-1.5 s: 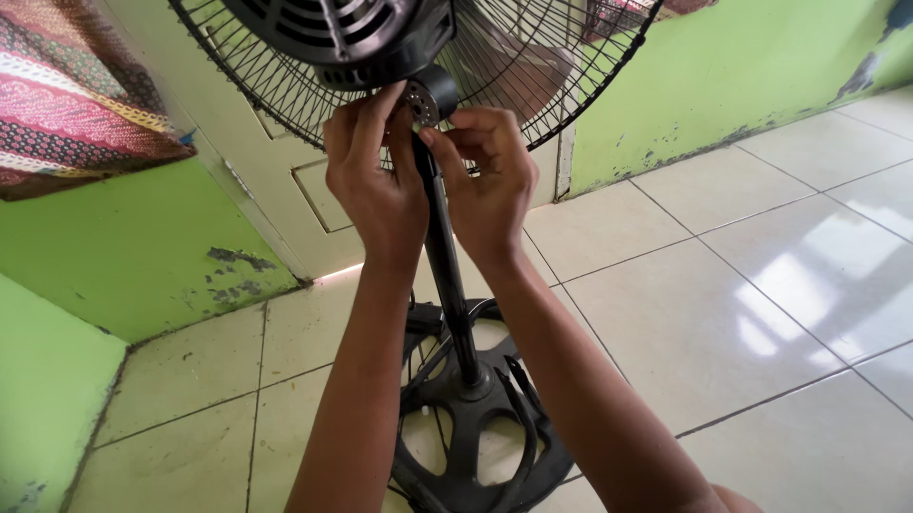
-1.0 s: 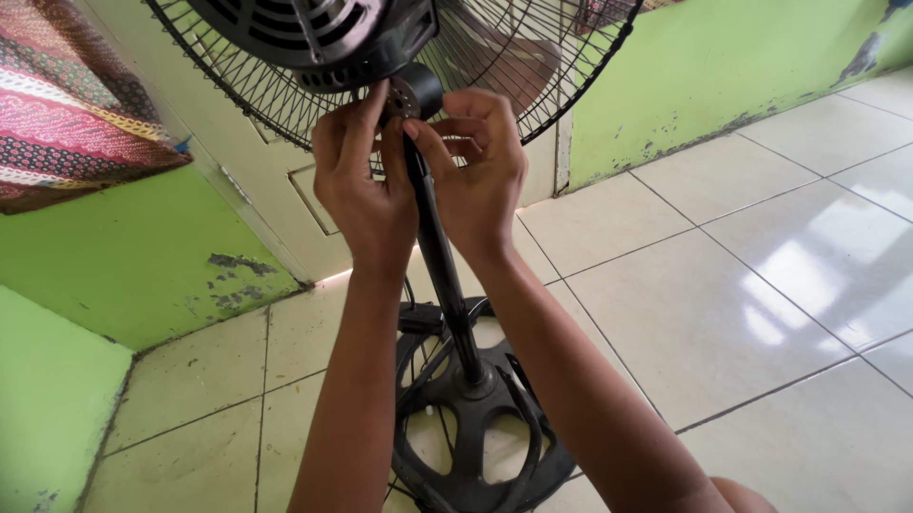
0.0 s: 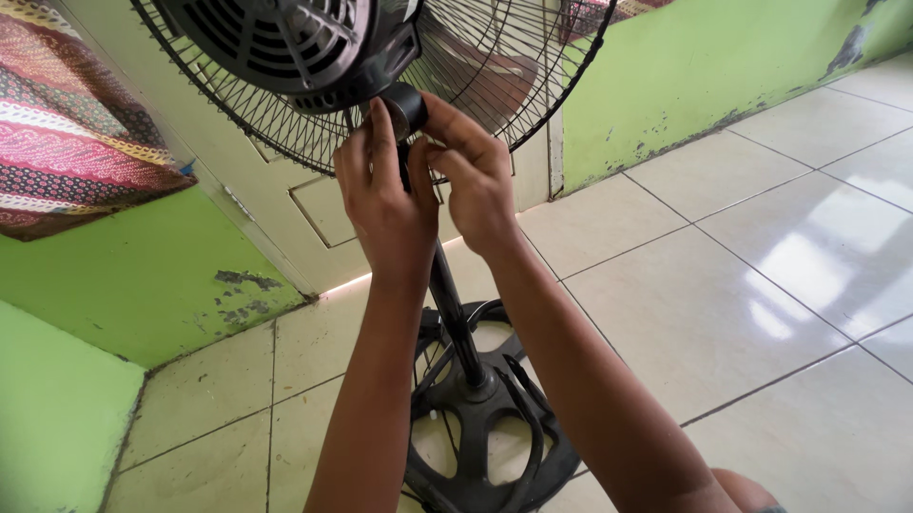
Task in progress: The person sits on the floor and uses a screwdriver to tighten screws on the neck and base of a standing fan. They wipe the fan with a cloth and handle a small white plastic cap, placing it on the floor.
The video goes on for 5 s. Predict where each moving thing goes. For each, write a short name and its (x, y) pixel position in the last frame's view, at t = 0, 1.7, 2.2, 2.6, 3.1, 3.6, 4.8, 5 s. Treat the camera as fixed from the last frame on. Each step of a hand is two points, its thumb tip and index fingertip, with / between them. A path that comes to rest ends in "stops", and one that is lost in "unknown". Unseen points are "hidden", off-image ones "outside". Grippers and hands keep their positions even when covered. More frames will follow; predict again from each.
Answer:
right hand: (437, 152)/(419, 95) (442, 187)/(435, 153) unknown

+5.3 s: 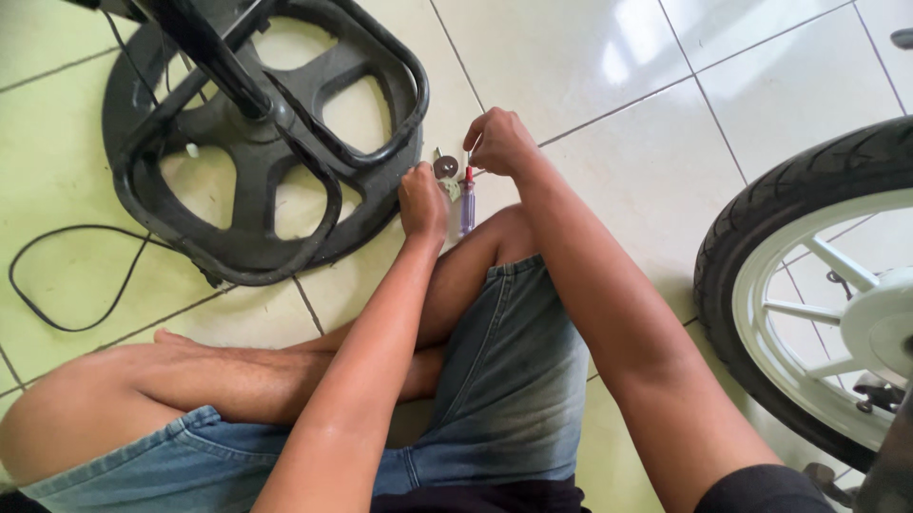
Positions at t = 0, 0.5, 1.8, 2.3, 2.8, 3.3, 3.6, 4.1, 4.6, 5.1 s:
perforated metal disc: (447, 167) (452, 162) (462, 139) (460, 130) (462, 131) (457, 141) (454, 146) (450, 155) (454, 166) (456, 169)
metal bolt: (437, 154) hidden hidden hidden hidden hidden hidden (492, 125) (477, 159) (480, 172)
left hand: (434, 180)/(431, 175) (448, 169)/(439, 148) (453, 148)/(455, 138) (457, 132)/(456, 124) (460, 130)/(458, 119) (456, 124)/(460, 119) (463, 122)/(454, 112) (448, 147)/(453, 139) (446, 158)/(446, 155) (449, 163)/(445, 155)
right hand: (475, 158)/(470, 149) (466, 163)/(460, 148) (460, 154)/(461, 128) (466, 137)/(469, 128) (468, 135)/(470, 128) (466, 131)/(480, 129) (469, 124)/(477, 124) (507, 101)/(497, 117) (486, 144)/(483, 144) (490, 149)/(483, 143)

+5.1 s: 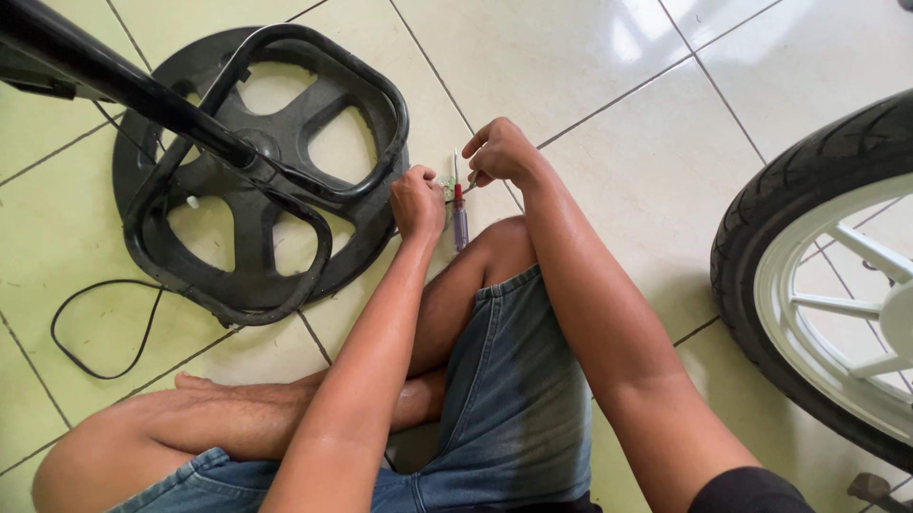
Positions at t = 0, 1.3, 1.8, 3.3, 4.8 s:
perforated metal disc: hidden (438, 217) (443, 213) (419, 210) hidden
left hand: (438, 182)/(432, 175) (421, 212)/(423, 205) (451, 225)/(433, 205) (413, 206)/(417, 200) unknown
right hand: (475, 163)/(468, 157) (460, 177)/(457, 172) (457, 186)/(441, 180) (447, 197)/(438, 176) unknown

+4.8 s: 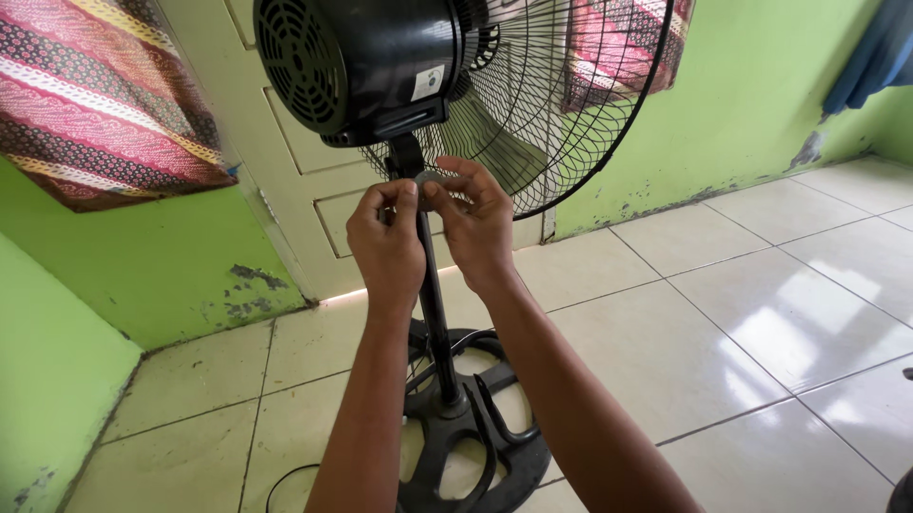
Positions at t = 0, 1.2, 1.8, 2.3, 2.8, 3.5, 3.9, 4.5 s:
perforated metal disc: (417, 190) (379, 183) (379, 176) (388, 167) stops
perforated metal disc: (431, 182) (422, 164) (418, 162) (425, 156) (429, 156) (427, 154) (427, 154) hidden
left hand: (408, 185)/(414, 189) (381, 198)/(365, 177) (399, 184)/(370, 163) (405, 184)/(383, 154) (402, 184)/(384, 151) (396, 182)/(386, 157) stops
right hand: (430, 187)/(437, 164) (430, 176)/(429, 167) (424, 173)/(425, 164) (426, 172)/(428, 157) (431, 170)/(434, 155) (429, 169)/(428, 154) (430, 170)/(429, 154) (424, 176)/(426, 152)

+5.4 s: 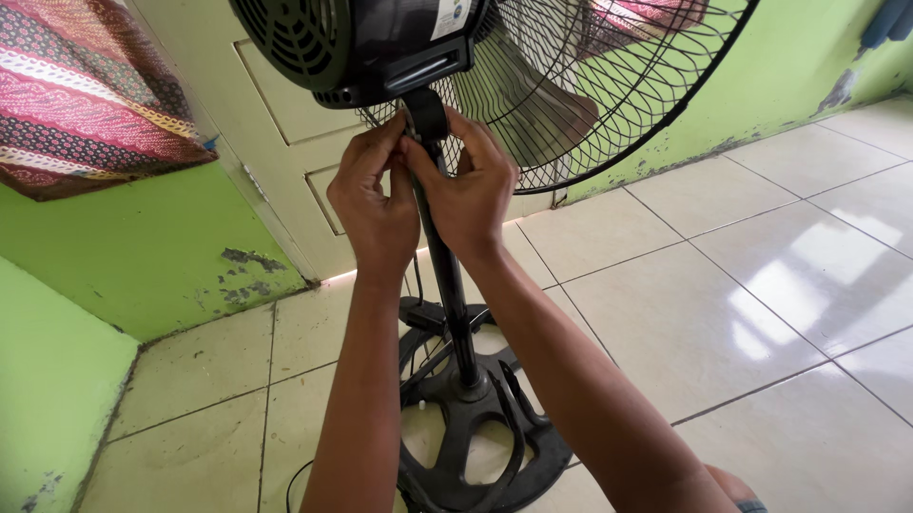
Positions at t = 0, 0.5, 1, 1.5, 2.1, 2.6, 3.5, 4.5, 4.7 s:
perforated metal disc: (407, 124) (405, 122) hidden hidden hidden hidden (627, 346) (640, 392) (633, 395)
perforated metal disc: hidden hidden hidden hidden hidden hidden (644, 349) (650, 384) (647, 387)
left hand: (400, 151)/(403, 109) (387, 171)/(394, 114) (401, 171)/(405, 102) (403, 159)/(403, 99) (424, 146)/(399, 102) (414, 145)/(394, 107) (636, 346)/(622, 335) (636, 394)/(641, 396) (629, 400)/(633, 400)
right hand: (410, 146)/(439, 107) (407, 140)/(440, 122) (415, 142)/(445, 111) (412, 138)/(443, 114) (430, 161)/(445, 111) (449, 144)/(450, 115) (648, 354)/(646, 342) (649, 402)/(647, 400) (645, 405)/(642, 402)

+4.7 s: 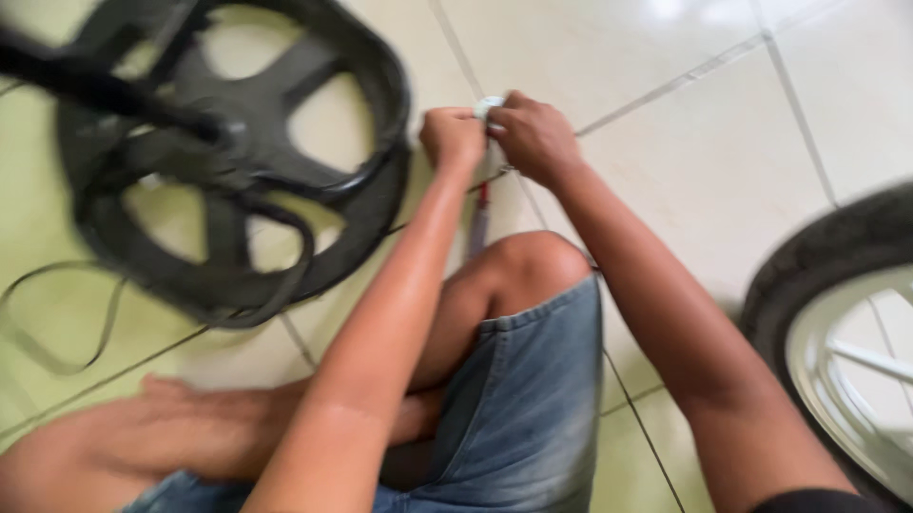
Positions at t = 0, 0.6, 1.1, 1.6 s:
perforated metal disc: (492, 107) (494, 132) stops
left hand: (475, 118)/(481, 117) (450, 155)/(456, 148) (472, 122)/(472, 107) (295, 182)/(260, 133)
right hand: (491, 128)/(489, 123) (527, 125)/(525, 112) (472, 110)/(482, 104) (271, 137)/(280, 129)

